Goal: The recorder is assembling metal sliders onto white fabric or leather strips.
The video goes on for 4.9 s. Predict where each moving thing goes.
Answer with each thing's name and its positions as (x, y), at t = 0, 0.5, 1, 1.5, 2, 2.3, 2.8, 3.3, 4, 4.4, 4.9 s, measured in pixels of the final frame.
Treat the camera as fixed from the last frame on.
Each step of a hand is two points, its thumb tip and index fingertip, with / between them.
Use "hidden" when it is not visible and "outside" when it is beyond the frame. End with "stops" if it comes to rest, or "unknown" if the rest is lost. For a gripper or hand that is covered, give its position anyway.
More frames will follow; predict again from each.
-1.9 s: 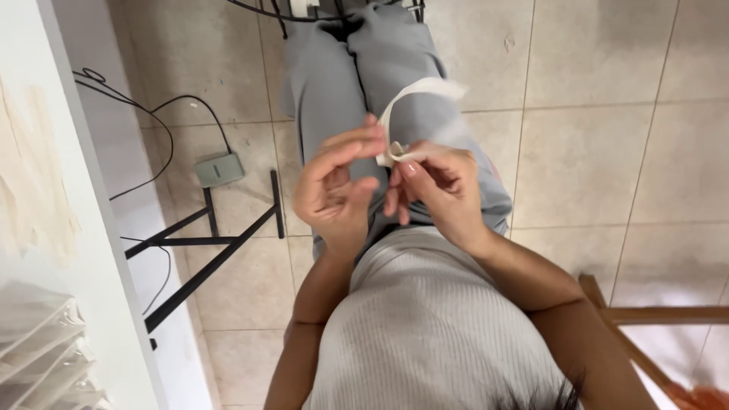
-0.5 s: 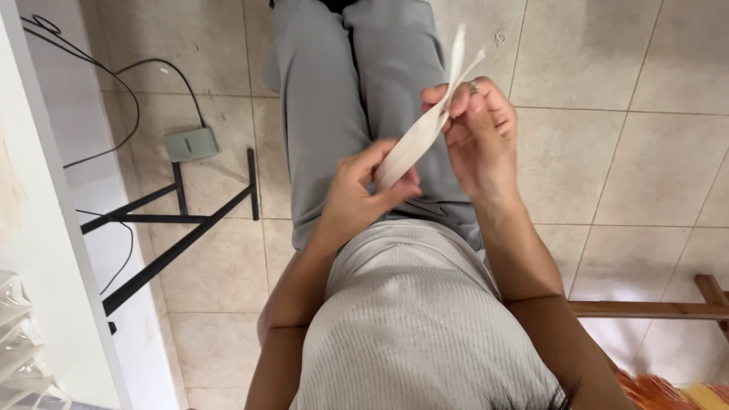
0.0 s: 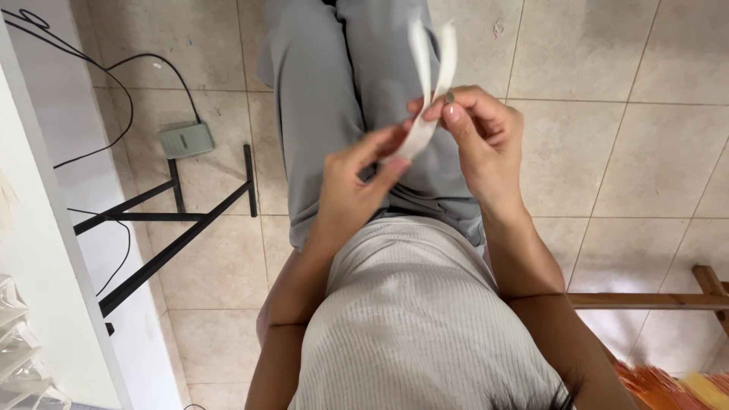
white zipper strip: (419, 132) (402, 135) (393, 66) (372, 158) (376, 95) (363, 112) (394, 92) (401, 97) (383, 112) (380, 115) (377, 121)
small metal zipper slider: (449, 98) (432, 98) (417, 97) (404, 97) (414, 105) (420, 110) (430, 118) (428, 101) (425, 102) (423, 106) (420, 110)
left hand: (411, 159)/(410, 134) (411, 113)/(411, 80) (405, 96)/(404, 70) (396, 96)/(400, 80) (394, 120)/(411, 117) (405, 135)/(427, 129) (400, 96)/(388, 73) (410, 101)/(399, 70) (407, 103)/(393, 99) (407, 108)/(379, 102) (406, 108)/(377, 103)
right hand: (452, 104)/(434, 112) (416, 128)/(410, 130) (415, 90)/(406, 80) (414, 100)/(407, 112) (398, 117)/(406, 99) (418, 134)/(422, 124) (440, 110)/(439, 105) (431, 105)/(438, 102) (432, 101)/(437, 96) (431, 103)/(435, 100) (427, 107)/(430, 101)

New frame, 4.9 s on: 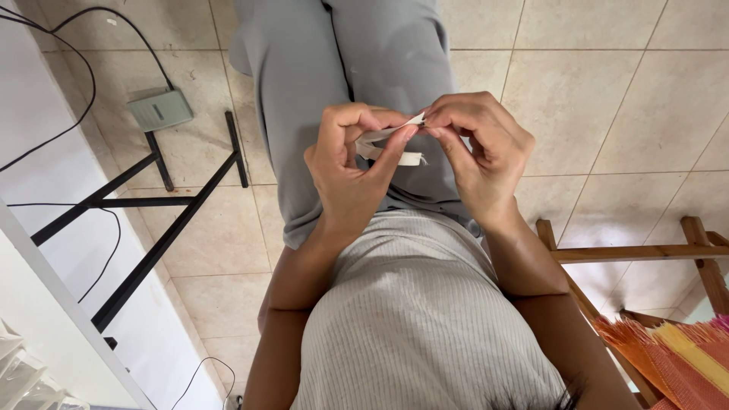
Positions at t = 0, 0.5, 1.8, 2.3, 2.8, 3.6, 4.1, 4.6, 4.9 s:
white zipper strip: (374, 139) (374, 159) (425, 153) (412, 176) (407, 184) (407, 184) (410, 183) (413, 186) (411, 192)
small metal zipper slider: (423, 124) (418, 126) (403, 143) (419, 160) (413, 168) (415, 167) (414, 168) (418, 177) (420, 177)
left hand: (407, 126)/(373, 124) (410, 128)/(380, 132) (401, 142)/(400, 139) (412, 164)/(411, 139) (403, 162)/(409, 156) (410, 164)/(407, 159) (402, 163)/(402, 162) (413, 175)/(410, 171) (413, 173)/(409, 169)
right hand: (431, 119)/(435, 115) (425, 126)/(435, 122) (436, 162)/(451, 122) (429, 157)/(434, 151) (424, 174)/(427, 168) (420, 171)/(429, 165) (426, 166)/(436, 160) (418, 176)/(423, 171) (426, 169)/(427, 163)

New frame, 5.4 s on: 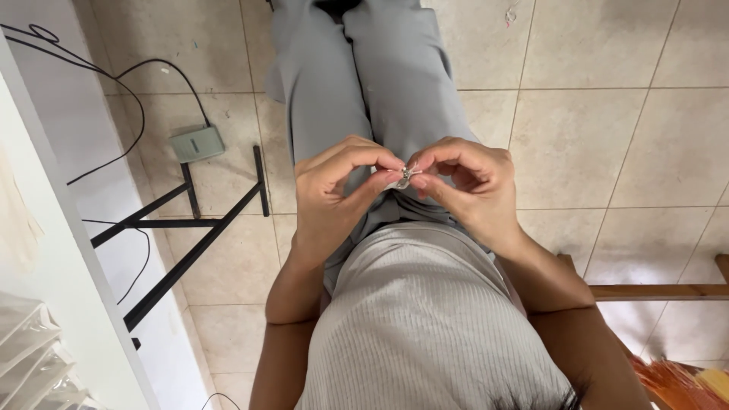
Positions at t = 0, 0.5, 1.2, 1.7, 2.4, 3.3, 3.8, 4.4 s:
white zipper strip: (399, 183) (396, 190) (395, 189) (390, 147) (436, 239) (449, 261) (410, 217) (390, 176)
left hand: (399, 169)/(395, 164) (401, 174)/(397, 172) (399, 176)/(398, 175) (406, 182)/(398, 179) (496, 267)/(481, 264) (422, 326)/(419, 315) (416, 228)/(414, 178) (385, 173)/(394, 163)
right hand: (418, 177)/(419, 166) (411, 176)/(411, 170) (412, 178)/(412, 173) (406, 202)/(412, 188) (422, 300)/(427, 293) (420, 371)/(450, 372) (430, 217)/(424, 221) (530, 115)/(519, 128)

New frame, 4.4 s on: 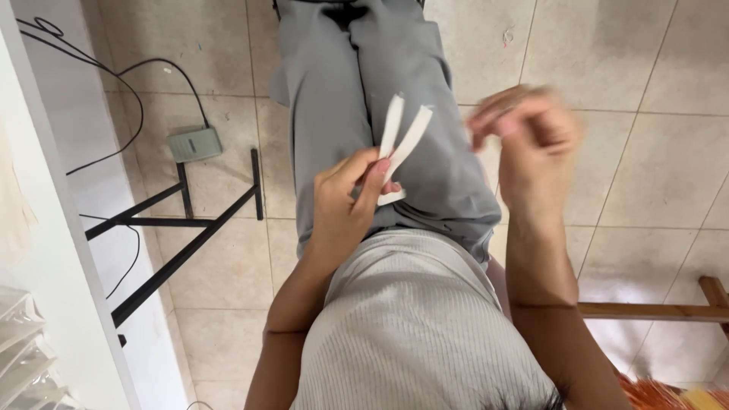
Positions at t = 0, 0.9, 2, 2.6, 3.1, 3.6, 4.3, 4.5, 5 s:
white zipper strip: (390, 165) (377, 153) (386, 168) (368, 161) (403, 206) (412, 207) (408, 190) (406, 187) (375, 162)
small metal zipper slider: hidden (407, 170) (402, 164) (403, 144) (405, 160) (409, 163) (413, 153) (410, 150) (440, 148)
left hand: (385, 162)/(394, 153) (352, 142)/(346, 129) (379, 142)/(382, 150) (408, 149)/(397, 138) (395, 158)/(402, 159) (398, 165)/(409, 161) (410, 162)/(409, 151) (410, 158)/(405, 150) (383, 165)/(399, 148)
right hand: (528, 106)/(516, 118) (415, 177)/(409, 180) (397, 167)/(415, 168) (406, 136)/(414, 130) (403, 163)/(417, 162) (409, 165)/(424, 153) (419, 158)/(427, 142) (420, 153)/(422, 146) (446, 146)/(456, 141)

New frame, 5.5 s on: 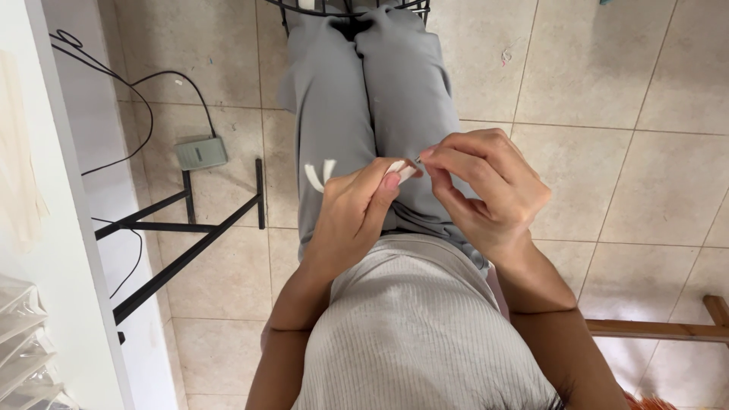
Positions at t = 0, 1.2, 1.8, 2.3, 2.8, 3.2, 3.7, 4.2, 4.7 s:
small metal zipper slider: (418, 161) (406, 166) (402, 170) (405, 178) hidden hidden hidden hidden (401, 158)
left hand: (396, 172)/(410, 167) (398, 167)/(405, 141) (403, 180)/(392, 165) (397, 177)/(393, 169) (396, 173)/(404, 171) (388, 168)/(400, 161) (402, 178)/(394, 167) (398, 178)/(396, 162) (410, 189)/(389, 184)
right hand: (429, 155)/(431, 154) (410, 179)/(410, 174) (407, 183)/(414, 165) (412, 179)/(418, 173) (419, 181)/(422, 177) (408, 169)/(410, 162) (408, 173)/(411, 167) (404, 171)/(407, 166) (413, 160)/(417, 155)

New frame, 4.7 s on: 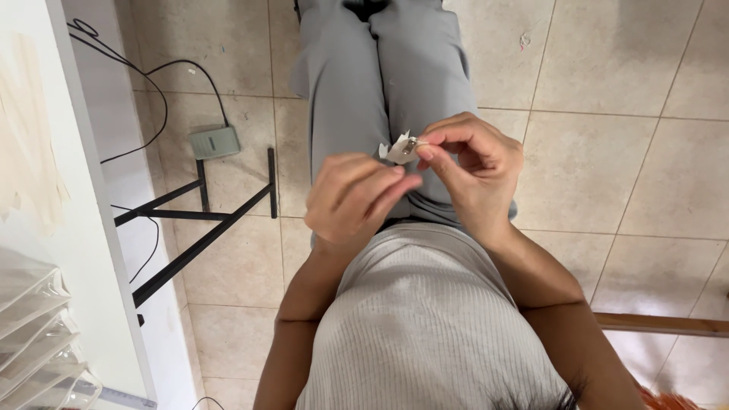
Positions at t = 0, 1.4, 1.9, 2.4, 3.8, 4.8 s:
white zipper strip: (398, 150) (431, 227) (462, 256) (461, 273) (397, 97) (387, 82)
small metal zipper slider: (410, 143) hidden hidden hidden (412, 131) (402, 119)
left hand: (419, 176)/(397, 170) (441, 254)/(429, 254) (452, 270)/(431, 299) (452, 278)/(445, 313) (391, 115)/(396, 97) (391, 97)/(398, 107)
right hand: (422, 146)/(426, 140) (394, 303)/(387, 313) unknown

